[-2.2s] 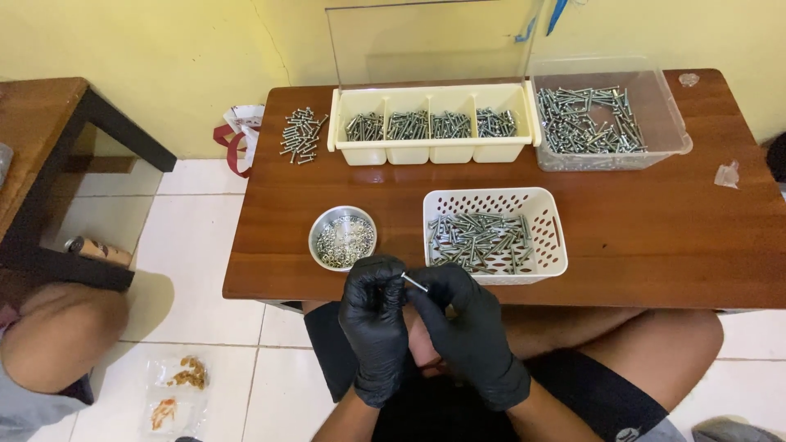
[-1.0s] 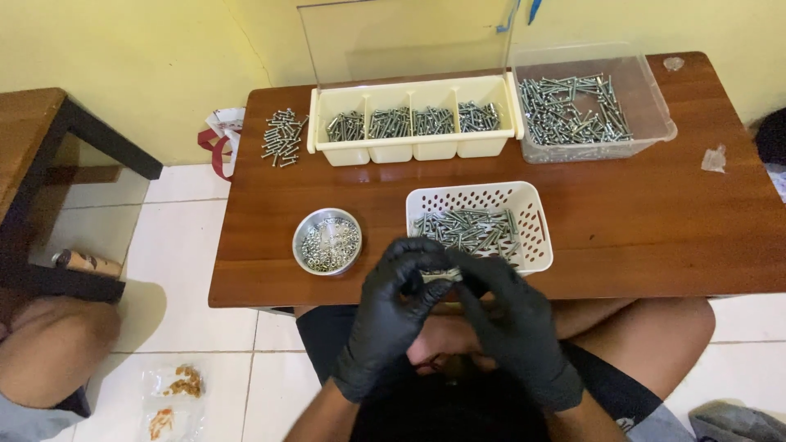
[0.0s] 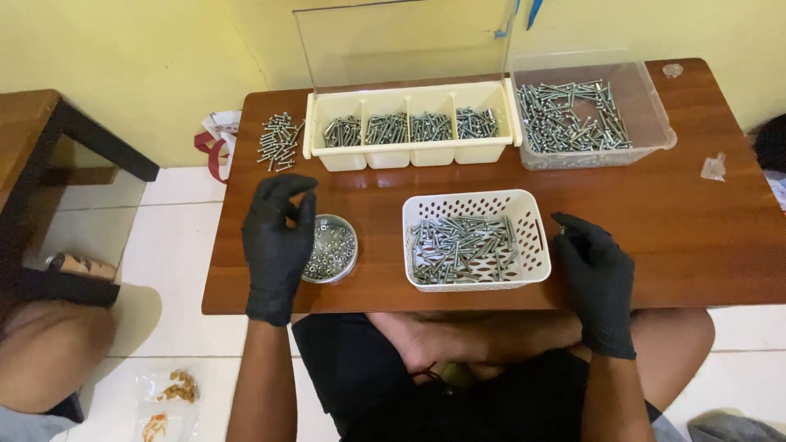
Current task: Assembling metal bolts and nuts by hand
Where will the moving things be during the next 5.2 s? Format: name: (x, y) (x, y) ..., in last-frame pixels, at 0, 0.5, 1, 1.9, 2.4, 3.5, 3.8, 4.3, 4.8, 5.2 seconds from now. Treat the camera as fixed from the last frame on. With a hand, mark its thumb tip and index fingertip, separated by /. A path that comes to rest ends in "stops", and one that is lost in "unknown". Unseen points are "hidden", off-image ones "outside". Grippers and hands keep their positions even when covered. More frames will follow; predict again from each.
left hand: (307, 192)/(310, 182) (272, 211)/(281, 222) (271, 217)/(289, 227) (271, 235)/(287, 224) (280, 225)/(290, 221) (284, 224)/(292, 220) (280, 225)/(291, 219) (277, 217)/(285, 207) (433, 120)/(436, 113) (441, 119)/(444, 113)

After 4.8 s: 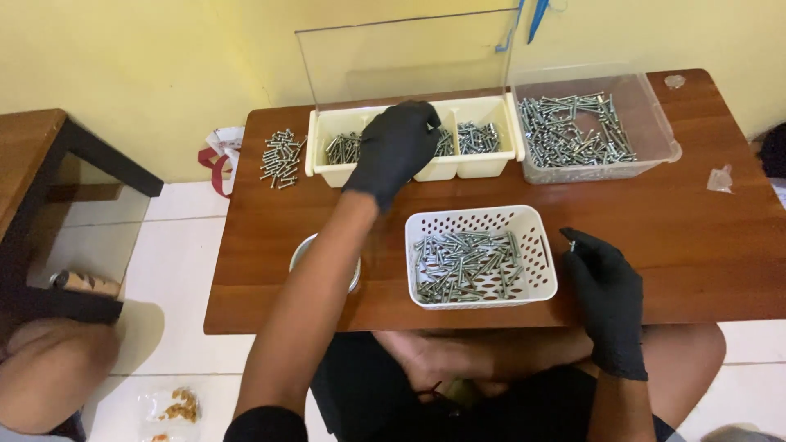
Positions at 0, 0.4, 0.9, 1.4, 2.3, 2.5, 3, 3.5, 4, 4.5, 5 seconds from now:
silver bolt with nut: (572, 246) (571, 245) (572, 243) (535, 174) (527, 158) (503, 159) (499, 151) (515, 146) (585, 185) (578, 205) (573, 204)
left hand: (432, 134)/(435, 127) (440, 132)/(443, 126) (443, 121)/(439, 120) (486, 150)/(484, 141) (471, 156)/(484, 142) (473, 174)/(489, 156) (483, 158)/(484, 145) (456, 133)/(450, 112) (480, 118)/(483, 114) (465, 116)/(462, 119) (466, 115)/(464, 122)
right hand: (571, 258)/(567, 233) (570, 247)/(571, 227) (572, 246)/(574, 226) (527, 182)/(537, 157) (524, 166)/(521, 144) (506, 166)/(502, 145) (496, 165)/(496, 140) (505, 161)/(516, 135) (576, 195)/(589, 175) (570, 213)/(582, 196) (565, 213)/(575, 195)

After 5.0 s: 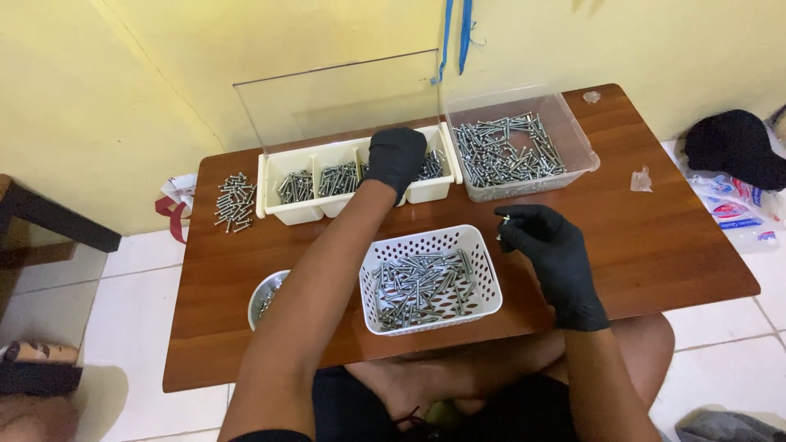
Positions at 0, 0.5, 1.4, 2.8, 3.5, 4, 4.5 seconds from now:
silver bolt with nut: (505, 220) (505, 204) (448, 164) (439, 157) (443, 155) hidden hidden
silver bolt with nut: hidden hidden (442, 169) (418, 161) (433, 161) hidden hidden
left hand: (410, 144)/(408, 150) (428, 139)/(424, 138) (437, 169)/(440, 155) (432, 173)/(424, 147) (430, 169)/(422, 143) (400, 168)/(395, 140) (214, 319)/(210, 306)
right hand: (498, 229)/(505, 211) (498, 212)/(506, 194) (442, 169)/(442, 148) (437, 163)/(440, 152) (444, 163)/(445, 143) (452, 144)/(456, 140) (472, 275)/(461, 263)

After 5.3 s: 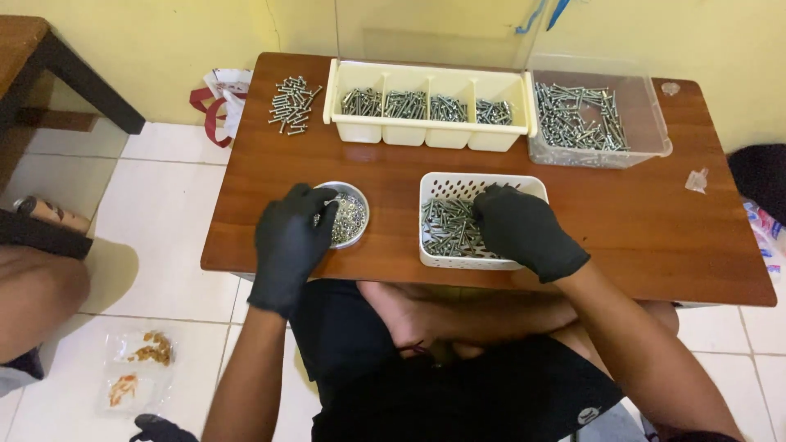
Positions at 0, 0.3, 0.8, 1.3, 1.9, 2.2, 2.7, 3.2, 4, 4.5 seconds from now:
silver bolt: hidden hidden hidden (421, 228) (369, 224) (369, 224) (368, 225) (369, 237) (375, 240) (422, 233)
small silver nut: hidden hidden hidden hidden (355, 222) (357, 221) (355, 222) (358, 238) (358, 238) hidden
left hand: (329, 205)/(329, 196) (336, 206)/(336, 201) (331, 206)/(330, 206) (360, 219)/(355, 212) (348, 217)/(339, 216) (356, 221)/(347, 221) (353, 225)/(345, 227) (358, 236)/(345, 233) (359, 237)/(347, 230) (429, 234)/(420, 216)
right hand: (480, 223)/(482, 213) (481, 226)/(484, 216) (498, 215)/(492, 204) (428, 234)/(428, 225) (380, 230)/(381, 223) (382, 230)/(384, 223) (378, 232)/(376, 224) (381, 237)/(376, 230) (379, 250)/(385, 244) (417, 238)/(418, 242)

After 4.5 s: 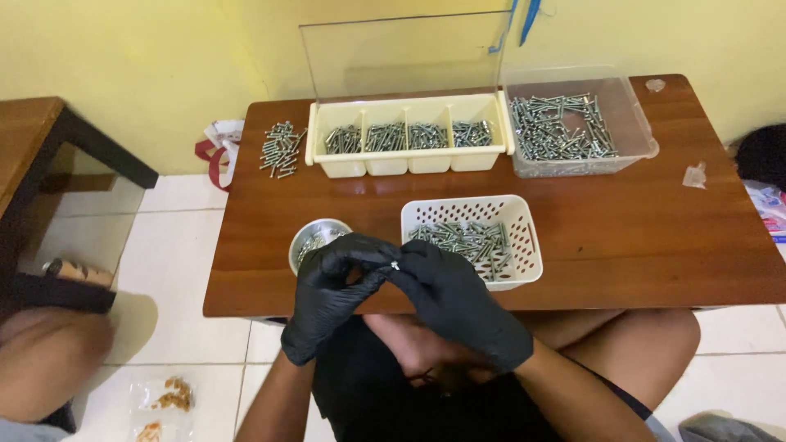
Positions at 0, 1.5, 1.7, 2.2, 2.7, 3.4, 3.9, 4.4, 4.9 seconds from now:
silver bolt: (394, 265) (423, 134) (423, 135) (492, 123) (525, 141) (445, 123) (476, 114) (451, 119) hidden
left hand: (400, 266)/(389, 250) (414, 155)/(415, 147) (417, 153)/(418, 148) (390, 122)/(380, 115) (424, 119)/(419, 117) (444, 128)/(439, 120) (438, 112)/(429, 107) (339, 200)/(342, 188) (241, 293)/(244, 282)
right hand: (390, 271)/(392, 274) (425, 141)/(424, 117) (426, 145)/(425, 122) (493, 132)/(496, 111) (522, 151)/(529, 128) (447, 131)/(446, 110) (473, 126)/(474, 103) (449, 131)/(448, 110) (596, 148)/(579, 166)

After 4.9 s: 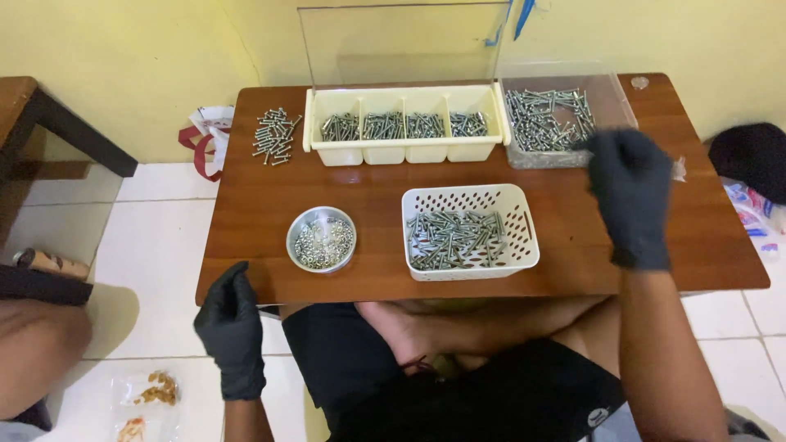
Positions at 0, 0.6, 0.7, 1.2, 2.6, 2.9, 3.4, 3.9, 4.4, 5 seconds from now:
silver bolt: hidden hidden hidden hidden hidden hidden hidden hidden (430, 328) (470, 342)
left hand: (239, 279)/(242, 268) (281, 290)/(278, 272) (284, 296)/(276, 274) (270, 291)/(257, 266) (270, 294)/(263, 267) (271, 294)/(265, 267) (270, 293)/(265, 267) (272, 290)/(266, 270) (422, 325)/(423, 326) (321, 246)/(319, 246)
right hand: (594, 139)/(578, 156) (545, 286)/(547, 250) (539, 301)/(539, 262) (590, 305)/(602, 261) (435, 234)/(422, 225) (450, 226)/(446, 213) (462, 229)/(458, 211) (469, 227)/(462, 217) (435, 327)/(417, 318) (477, 325)/(475, 332)

